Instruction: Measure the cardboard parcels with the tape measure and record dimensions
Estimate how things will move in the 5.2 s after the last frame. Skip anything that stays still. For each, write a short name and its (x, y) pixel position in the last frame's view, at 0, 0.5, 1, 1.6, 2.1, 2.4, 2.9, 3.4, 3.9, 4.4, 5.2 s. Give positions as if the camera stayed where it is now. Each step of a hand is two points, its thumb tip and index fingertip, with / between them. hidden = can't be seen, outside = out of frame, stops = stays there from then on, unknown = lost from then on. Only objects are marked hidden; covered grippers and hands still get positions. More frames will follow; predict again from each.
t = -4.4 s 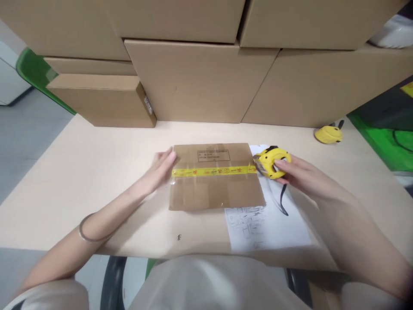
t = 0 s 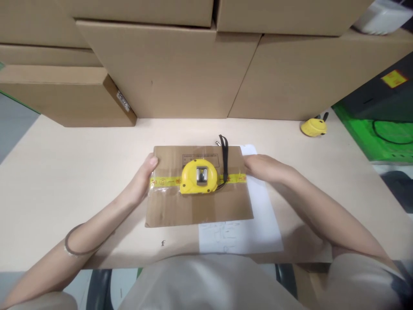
yellow tape measure with black strap: (199, 177) (199, 177) (199, 177) (199, 177) (199, 177) (199, 177) (199, 177) (199, 177) (180, 175) (142, 167) (255, 163)
black pen: hidden (263, 151) (261, 149) (260, 150) (261, 149) (260, 148) (253, 137) (217, 142) stops
right hand: (235, 164)/(244, 166) (231, 164)/(236, 160) (233, 165)/(237, 161) (234, 166)/(237, 162) (233, 165)/(238, 161) (232, 164)/(238, 161) (228, 158)/(239, 161) (232, 159)/(246, 166) (175, 195)/(179, 163) (139, 182)/(133, 148) (248, 177)/(251, 161)

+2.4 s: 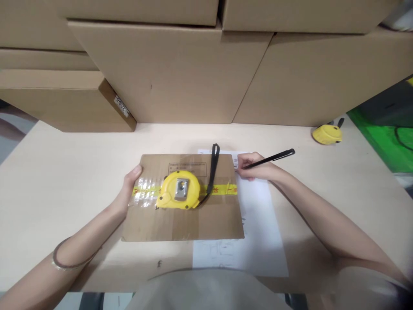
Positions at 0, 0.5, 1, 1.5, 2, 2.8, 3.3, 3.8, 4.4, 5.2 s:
small cardboard parcel with yellow tape: (185, 196) (185, 196) (187, 195) (184, 198) (186, 206) (188, 193) stops
yellow tape measure with black strap: (179, 190) (179, 190) (179, 190) (179, 191) (140, 180) (264, 177) (234, 181) (175, 201) (216, 217) (211, 134)
black pen: (268, 159) (260, 147) (220, 151) stops
left hand: (142, 166)/(152, 174) (144, 164)/(152, 174) (142, 163)/(155, 157) (114, 165)/(151, 169) (110, 166)/(150, 160) (141, 179)/(152, 167) (140, 178)/(153, 167) unknown
right hand: (236, 174)/(243, 170) (232, 168)/(244, 171) (236, 168)/(252, 177) (170, 216)/(177, 177) (129, 201)/(123, 162) (255, 194)/(259, 175) (219, 203)/(221, 169) (180, 215)/(155, 208) (223, 219)/(205, 224) (214, 144)/(200, 124)

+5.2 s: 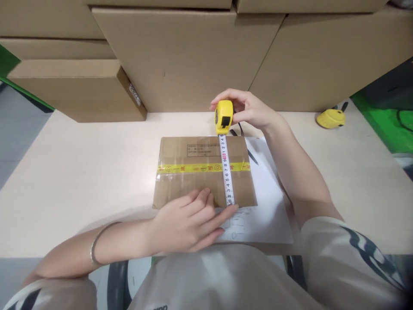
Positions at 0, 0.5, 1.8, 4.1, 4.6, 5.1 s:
small cardboard parcel with yellow tape: (205, 171) (205, 170) (212, 157) hidden hidden (203, 176)
yellow tape measure with black strap: (224, 116) (233, 119) (349, 142) (180, 105) (202, 179) (200, 172)
left hand: (222, 232)/(233, 206) (222, 230)/(233, 204) (171, 191)/(152, 145) unknown
right hand: (228, 124)/(214, 107) (233, 131)/(223, 113) (369, 135)/(333, 118) (165, 133)/(154, 81) (191, 189)/(189, 169) (250, 142)/(265, 149)

